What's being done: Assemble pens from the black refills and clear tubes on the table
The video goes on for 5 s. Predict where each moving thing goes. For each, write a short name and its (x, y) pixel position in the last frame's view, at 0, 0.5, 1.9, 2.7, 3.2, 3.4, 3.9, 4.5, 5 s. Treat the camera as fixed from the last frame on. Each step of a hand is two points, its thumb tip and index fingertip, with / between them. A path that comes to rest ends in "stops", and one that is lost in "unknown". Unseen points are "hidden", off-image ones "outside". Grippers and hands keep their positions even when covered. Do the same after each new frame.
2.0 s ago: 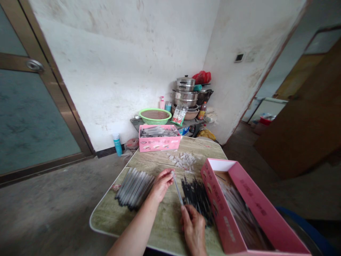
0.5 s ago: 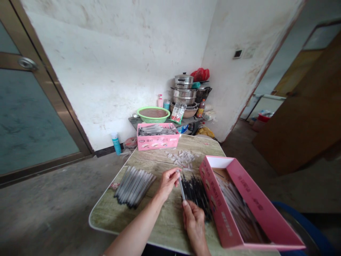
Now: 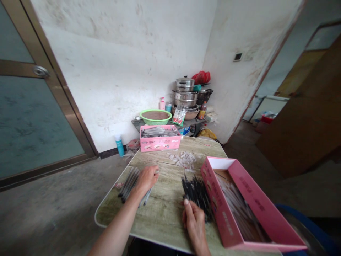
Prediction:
clear pen tube: hidden hidden hidden hidden hidden hidden (203, 191) (189, 196) (173, 179)
left hand: (158, 174)/(159, 173) (156, 184)/(162, 176) (177, 172)/(178, 172) (179, 180)/(182, 178) (178, 179)/(179, 177) (176, 177)/(177, 175) (176, 178)/(178, 175) (182, 184)/(184, 179) (172, 172)/(173, 175)
right hand: (186, 201)/(185, 217) (186, 201)/(185, 217) (187, 202)/(185, 216) (237, 193)/(232, 194) (221, 193)/(222, 194) (229, 188)/(229, 190) (204, 185)/(205, 194) (189, 191)/(188, 197) (194, 200)/(194, 204)

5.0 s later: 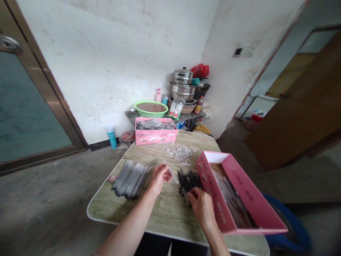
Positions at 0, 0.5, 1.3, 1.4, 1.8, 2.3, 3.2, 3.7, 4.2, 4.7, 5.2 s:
clear pen tube: (170, 172) (170, 172) (164, 169) (164, 169) (165, 169) (173, 178) (165, 169) (172, 172) stops
black pen refill: hidden hidden (186, 193) (186, 192) (186, 192) (176, 182) hidden hidden hidden hidden hidden
left hand: (169, 166)/(170, 169) (168, 166)/(169, 168) (162, 163)/(162, 164) (162, 164)/(162, 164) (163, 164)/(163, 165) (172, 172)/(173, 173) (165, 165)/(165, 165) (169, 167)/(169, 167) stops
right hand: (190, 192)/(190, 196) (189, 193)/(187, 199) (194, 203)/(191, 204) (194, 203)/(191, 204) (192, 201)/(189, 202) (180, 190)/(184, 202) (183, 193)/(181, 195) (182, 184)/(181, 185) stops

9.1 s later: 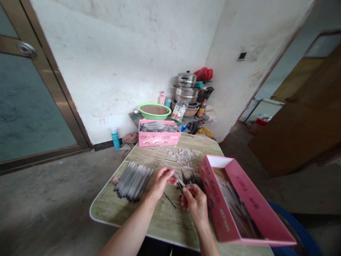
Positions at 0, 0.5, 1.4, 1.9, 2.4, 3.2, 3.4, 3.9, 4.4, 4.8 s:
clear pen tube: (177, 177) (177, 177) (178, 179) (190, 186) (182, 188) (179, 188) (179, 188) (181, 188) hidden hidden
left hand: (173, 172)/(173, 171) (173, 172)/(174, 172) (174, 173)/(175, 173) (173, 171)/(172, 171) (175, 173)/(175, 169) (173, 172)/(173, 171) (173, 171)/(173, 172) (177, 173)/(176, 173) (160, 168)/(160, 172) (158, 172)/(161, 172)
right hand: (185, 186)/(185, 190) (188, 186)/(184, 195) (188, 186)/(183, 195) (194, 205)/(189, 214) (188, 206)/(185, 214) (186, 205)/(182, 210) (186, 206)/(182, 209) (188, 206)/(183, 216) (180, 211)/(178, 213) (184, 208)/(182, 211)

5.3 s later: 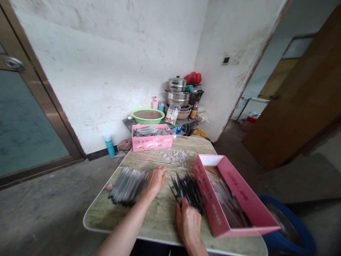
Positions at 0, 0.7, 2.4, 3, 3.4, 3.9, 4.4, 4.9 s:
clear pen tube: hidden hidden (213, 178) (173, 181) (163, 176) stops
right hand: (183, 204)/(182, 207) (182, 209)/(181, 215) (221, 183)/(221, 185) (177, 189)/(176, 195) (184, 207)/(183, 208) (187, 209)/(185, 214) (187, 211)/(186, 217) (186, 208)/(185, 214)

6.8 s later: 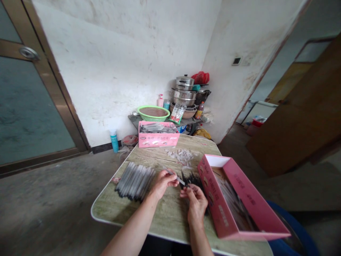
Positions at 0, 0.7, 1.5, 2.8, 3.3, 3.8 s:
clear pen tube: (177, 178) (177, 178) (177, 178) (186, 184) (189, 186) (188, 185)
left hand: (177, 176)/(175, 175) (177, 176)/(175, 175) (177, 176)/(175, 175) (188, 187)/(186, 184) stops
right hand: (189, 188)/(190, 186) (188, 187)/(189, 185) (187, 186)/(185, 189) (200, 199)/(193, 204) (201, 203)/(197, 202) (200, 202)/(196, 203)

